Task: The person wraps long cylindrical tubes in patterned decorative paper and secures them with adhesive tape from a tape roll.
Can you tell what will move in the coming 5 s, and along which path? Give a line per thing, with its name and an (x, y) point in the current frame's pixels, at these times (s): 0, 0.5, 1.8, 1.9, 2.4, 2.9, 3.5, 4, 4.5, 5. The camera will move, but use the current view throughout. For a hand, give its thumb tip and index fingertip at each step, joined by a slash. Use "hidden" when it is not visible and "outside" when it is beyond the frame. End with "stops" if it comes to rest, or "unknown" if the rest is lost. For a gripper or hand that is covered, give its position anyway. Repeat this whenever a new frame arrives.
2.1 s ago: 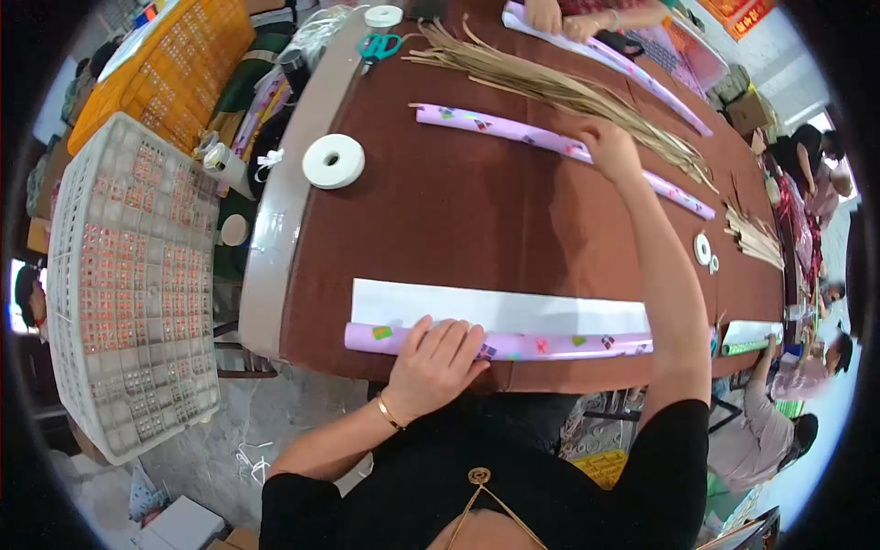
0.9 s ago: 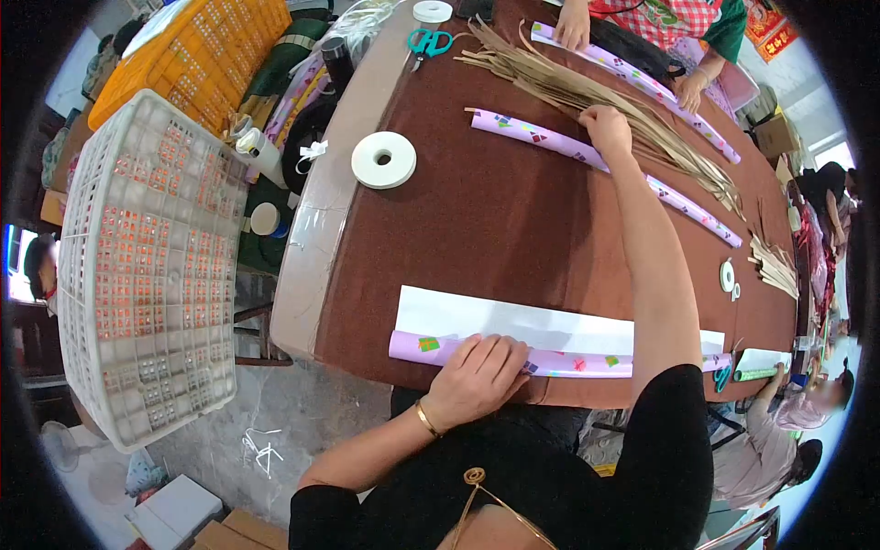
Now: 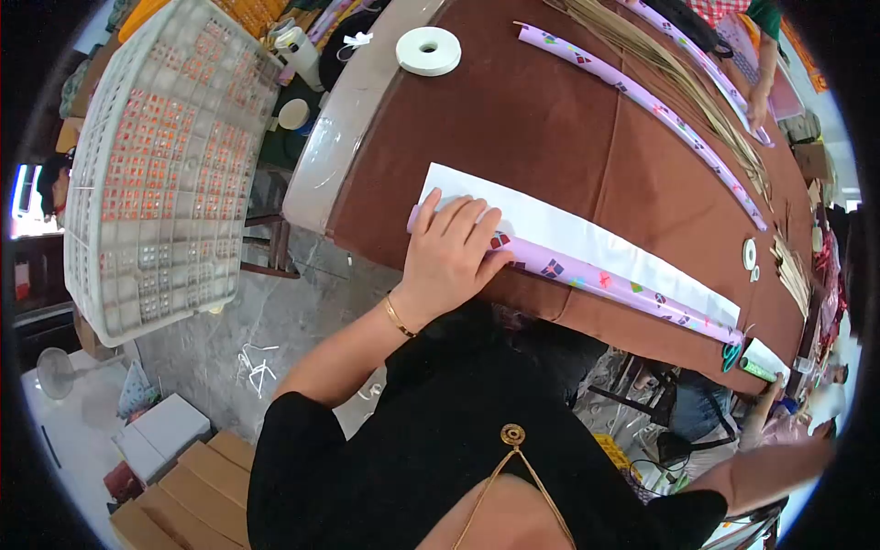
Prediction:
long tan adhesive strip: (670, 129) (627, 288) (569, 220) (568, 219) (571, 215) (571, 214) (569, 214) (569, 219) (570, 216) (583, 220)
left hand: (508, 254)/(496, 216) (495, 217)/(508, 204) (417, 168)/(418, 134) (420, 168)/(418, 135) (421, 169)/(419, 137) (423, 168)/(418, 139) (423, 168)/(418, 139) (406, 163)/(405, 136) (516, 257)/(497, 207) (517, 254)/(498, 206)

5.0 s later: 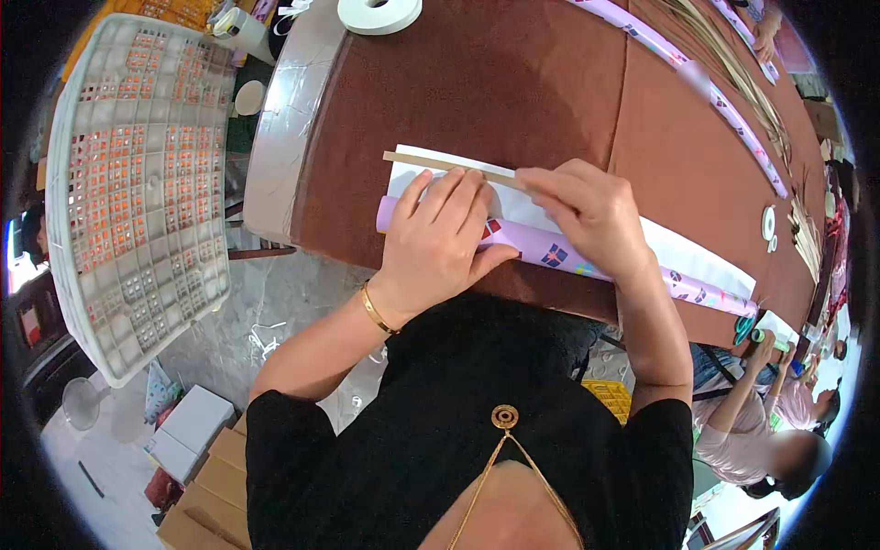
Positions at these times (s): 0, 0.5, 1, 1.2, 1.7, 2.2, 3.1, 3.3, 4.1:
purple patterned wrapping paper roll: (608, 261) (615, 261) (585, 268) stops
long tan adhesive strip: (591, 208) (607, 227) (596, 240) (590, 236) (593, 225) stops
left hand: (511, 249)/(485, 192) (459, 239)/(458, 193) (489, 270)/(483, 219) (498, 277)/(490, 222) (503, 274)/(488, 217) stops
right hand: (541, 196)/(524, 174) (582, 220)/(577, 194) (602, 232)/(594, 209) (610, 240)/(608, 208) (632, 238)/(639, 196) (626, 230)/(644, 185) (487, 259)/(498, 199) (503, 263)/(518, 203) (607, 276)/(627, 233)

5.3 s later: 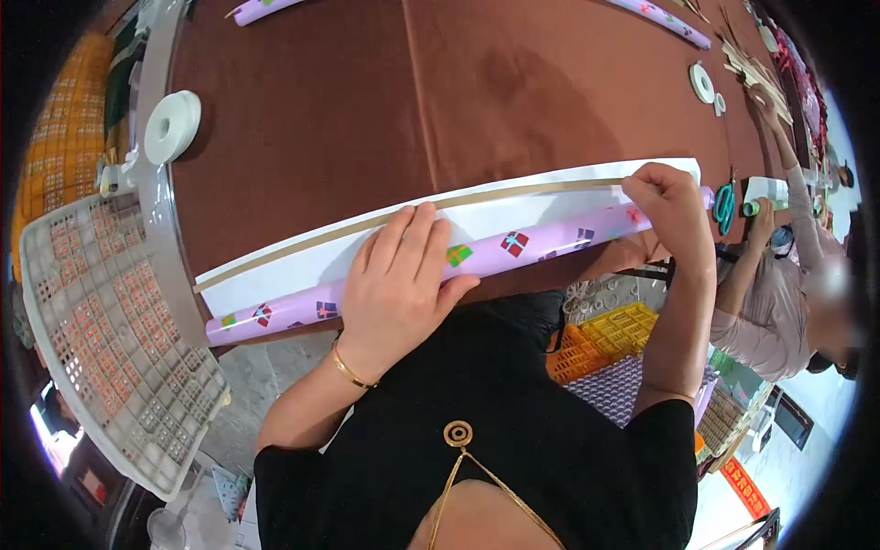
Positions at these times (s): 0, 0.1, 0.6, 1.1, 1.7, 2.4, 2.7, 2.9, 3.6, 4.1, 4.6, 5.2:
purple patterned wrapping paper roll: (401, 267) (401, 267) (407, 265) (411, 263) (412, 265) (419, 262) (440, 266) (449, 273) (555, 226) stops
long tan adhesive strip: (393, 217) (392, 218) (395, 216) (396, 215) (401, 215) (407, 214) (426, 218) (466, 210) (513, 193) (493, 197) (548, 194) (502, 193)
left hand: (467, 281)/(441, 227) (462, 277)/(441, 226) (469, 273)/(445, 221) (473, 273)/(449, 220) (473, 269)/(448, 223) (472, 270)/(454, 222) (505, 266)/(502, 230) (575, 254)/(572, 213) (576, 258)/(578, 208) unknown
right hand: (626, 184)/(630, 190) (634, 183)/(638, 192) (627, 174)/(629, 175) (633, 171)/(642, 165) (466, 272)/(472, 205) (591, 221)/(606, 180) (547, 239)/(564, 194) (585, 223)/(585, 193) (694, 163)/(695, 161) (696, 162)/(695, 167) (724, 163)/(729, 153) (695, 172)/(696, 169)

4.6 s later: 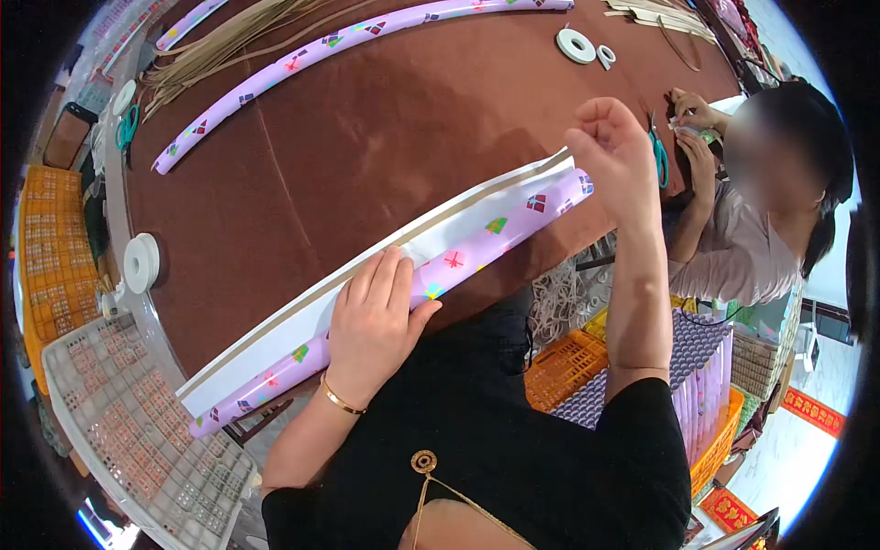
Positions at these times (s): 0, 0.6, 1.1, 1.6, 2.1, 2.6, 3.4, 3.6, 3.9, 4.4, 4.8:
purple patterned wrapping paper roll: (392, 285) (396, 286) (402, 290) (405, 287) (414, 285) (405, 284) (407, 283) (398, 276) (407, 284) (410, 308) (397, 285)
long tan adhesive strip: (366, 261) (367, 260) (374, 262) (379, 254) (399, 254) (423, 302) (410, 272) (383, 302) (404, 247) (384, 272) (384, 272)
left hand: (432, 304)/(405, 262) (445, 291)/(428, 250) (544, 137)/(534, 126) (555, 142)/(554, 130) (555, 145)/(553, 124) (558, 148)/(556, 129) (592, 111)/(559, 129) (595, 109)/(561, 125) (588, 118)/(552, 124) (597, 83)/(558, 61) (484, 199)/(481, 151)
right hand: (568, 130)/(574, 114) (567, 150)/(572, 145) (576, 151)/(570, 139) (580, 153)/(581, 145) (544, 204)/(545, 200) (440, 360)/(449, 360) (444, 319)/(441, 308) (426, 313)/(402, 297) (403, 311)/(382, 297) (385, 349)/(348, 332) (386, 310)/(361, 291)

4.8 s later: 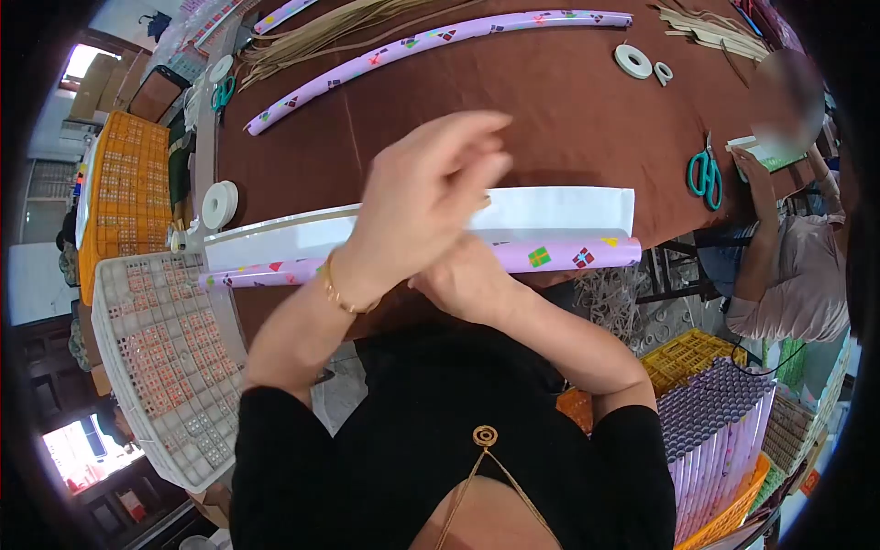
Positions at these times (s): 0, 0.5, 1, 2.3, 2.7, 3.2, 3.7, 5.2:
purple patterned wrapping paper roll: (437, 253) (420, 267) (443, 263) (411, 279) (390, 287) (394, 288) (390, 290) (370, 277)
long tan adhesive strip: (355, 213) (407, 217) (437, 216) (403, 222) (378, 239) (377, 239) (375, 240) (353, 230)
left hand: (496, 160)/(499, 125) (426, 270)/(410, 252) (453, 243)/(442, 224) (446, 258)/(434, 238) (435, 268)/(421, 252) (385, 258)/(392, 254) (291, 277)/(290, 296) (401, 274)/(396, 261)
right hand: (423, 274)/(404, 251) (509, 276)/(505, 244) (524, 269)/(536, 233) (586, 221)/(588, 201) (484, 225)/(461, 190) (485, 218)/(462, 176) (485, 218)/(464, 172) (444, 200)/(444, 183)

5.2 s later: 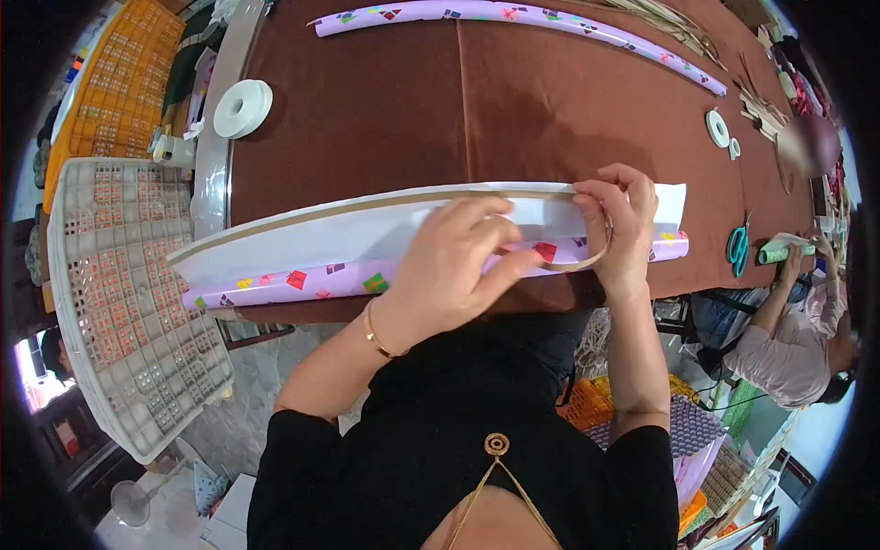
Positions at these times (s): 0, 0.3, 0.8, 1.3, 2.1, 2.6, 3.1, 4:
purple patterned wrapping paper roll: (454, 258) (452, 256) (451, 260) (447, 252) (460, 248) (467, 247) (472, 244) (473, 258)
long tan adhesive strip: (447, 195) (445, 192) (446, 195) (445, 194) (461, 195) (470, 192) (479, 191) (473, 196)
left hand: (530, 273)/(520, 254) (493, 267)/(478, 226) (496, 282)/(483, 220) (494, 286)/(486, 212) stops
right hand: (573, 201)/(582, 184) (583, 192)/(585, 175) (612, 189)/(605, 182) (631, 185)/(628, 174) (621, 187)/(626, 175) (640, 191)/(645, 177) (666, 194)/(671, 178) (491, 258)/(501, 196)

